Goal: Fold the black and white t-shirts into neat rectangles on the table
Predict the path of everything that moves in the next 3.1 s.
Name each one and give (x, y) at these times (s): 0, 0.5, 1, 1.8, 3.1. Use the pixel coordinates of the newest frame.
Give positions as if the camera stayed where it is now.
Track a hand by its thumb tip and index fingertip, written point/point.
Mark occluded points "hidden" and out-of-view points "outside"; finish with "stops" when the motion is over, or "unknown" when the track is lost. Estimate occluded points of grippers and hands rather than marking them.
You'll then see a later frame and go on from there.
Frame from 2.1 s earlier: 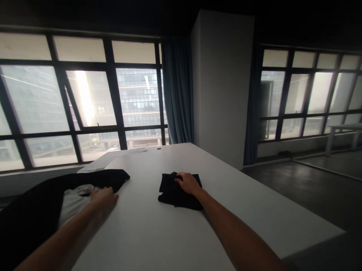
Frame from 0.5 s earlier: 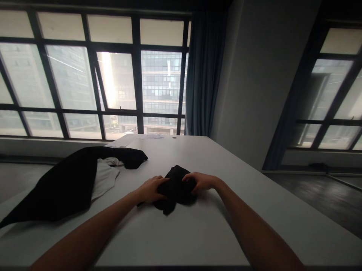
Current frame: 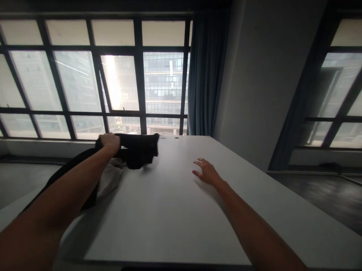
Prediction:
black Nike t-shirt: (150, 169) (127, 152) (198, 191) (182, 209) (180, 206)
right hand: (194, 171)/(194, 161) (194, 178)/(193, 173) (191, 177)/(190, 170) (179, 181)/(176, 175) (180, 171)/(182, 171)

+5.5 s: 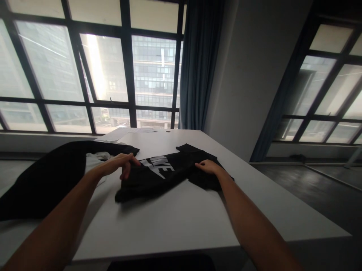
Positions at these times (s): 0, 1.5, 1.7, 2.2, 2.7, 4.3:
black Nike t-shirt: (168, 173) (172, 186) (169, 189) (164, 181) (176, 174) (175, 168)
left hand: (135, 155)/(138, 166) (146, 173)/(147, 168) (147, 168)/(145, 163) (134, 152)/(131, 151) (120, 150)/(114, 143) (117, 181)/(127, 179)
right hand: (194, 163)/(197, 166) (203, 168)/(205, 162) (198, 170)/(199, 161) (198, 164)/(202, 157) (201, 162)/(207, 158) (234, 182)/(223, 173)

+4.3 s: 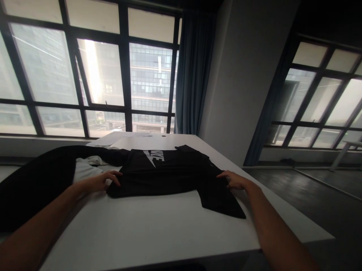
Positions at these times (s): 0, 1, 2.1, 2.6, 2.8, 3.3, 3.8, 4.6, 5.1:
black Nike t-shirt: (169, 174) (168, 176) (170, 180) (168, 177) (169, 177) (169, 176) (168, 178) (168, 189) (163, 204)
left hand: (108, 188)/(118, 186) (117, 173)/(117, 176) (120, 183)/(124, 175) (118, 189)/(123, 183) (117, 195)/(121, 191) (123, 185)/(127, 179) (129, 177)/(128, 178) (134, 192)/(136, 187) (125, 177)/(124, 174)
right hand: (227, 188)/(217, 179) (216, 173)/(217, 177) (212, 180)/(211, 171) (209, 173)/(213, 166) (208, 177)/(211, 171) (207, 176)/(210, 172) (204, 174)/(206, 169) (202, 175)/(208, 180) (193, 164)/(197, 167)

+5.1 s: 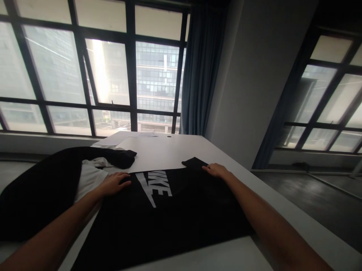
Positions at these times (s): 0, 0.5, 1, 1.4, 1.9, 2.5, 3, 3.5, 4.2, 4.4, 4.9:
black Nike t-shirt: (170, 211) (170, 212) (168, 190) (167, 191) (167, 190) (160, 185) (154, 177) (176, 181) (171, 190) stops
left hand: (130, 181)/(130, 176) (125, 175)/(126, 174) (125, 180)/(125, 178) (122, 184)/(122, 181) (130, 191)/(133, 181) (124, 196)/(129, 181) (126, 198)/(133, 182) (151, 199)/(154, 198) (154, 202)/(155, 198) (143, 199)/(152, 197) (149, 212)/(150, 210)
right hand: (202, 168)/(205, 171) (202, 166)/(197, 160) (218, 177)/(215, 167) (215, 175)/(210, 171) (205, 180)/(208, 179) (185, 179)/(189, 173) (177, 166)/(178, 161) (182, 178)/(181, 174) (186, 187)/(182, 184) (200, 191)/(187, 185) (199, 198)/(188, 198)

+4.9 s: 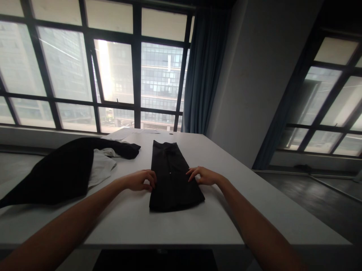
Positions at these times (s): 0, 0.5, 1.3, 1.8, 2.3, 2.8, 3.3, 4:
black Nike t-shirt: (173, 177) (171, 168) (169, 168) (170, 169) (171, 170) (170, 171) (171, 170) (177, 169)
left hand: (154, 191)/(154, 190) (154, 168)/(154, 168) (153, 174)/(155, 169) (154, 181)/(159, 172) (149, 175)/(154, 176) (150, 161)/(153, 160) (152, 167)/(153, 155) (156, 178)/(157, 171)
right hand: (197, 183)/(188, 182) (188, 167)/(188, 169) (190, 177)/(186, 173) (186, 179)/(182, 172) (192, 174)/(186, 173) (188, 161)/(186, 163) (186, 168)/(184, 160) (183, 173)/(183, 167)

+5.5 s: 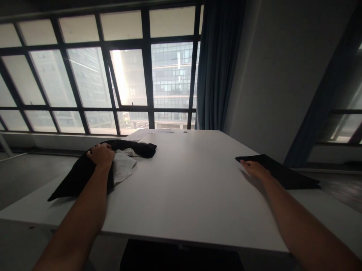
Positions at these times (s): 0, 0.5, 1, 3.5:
black t-shirt with pink print: hidden (163, 168) (173, 184) (190, 167)

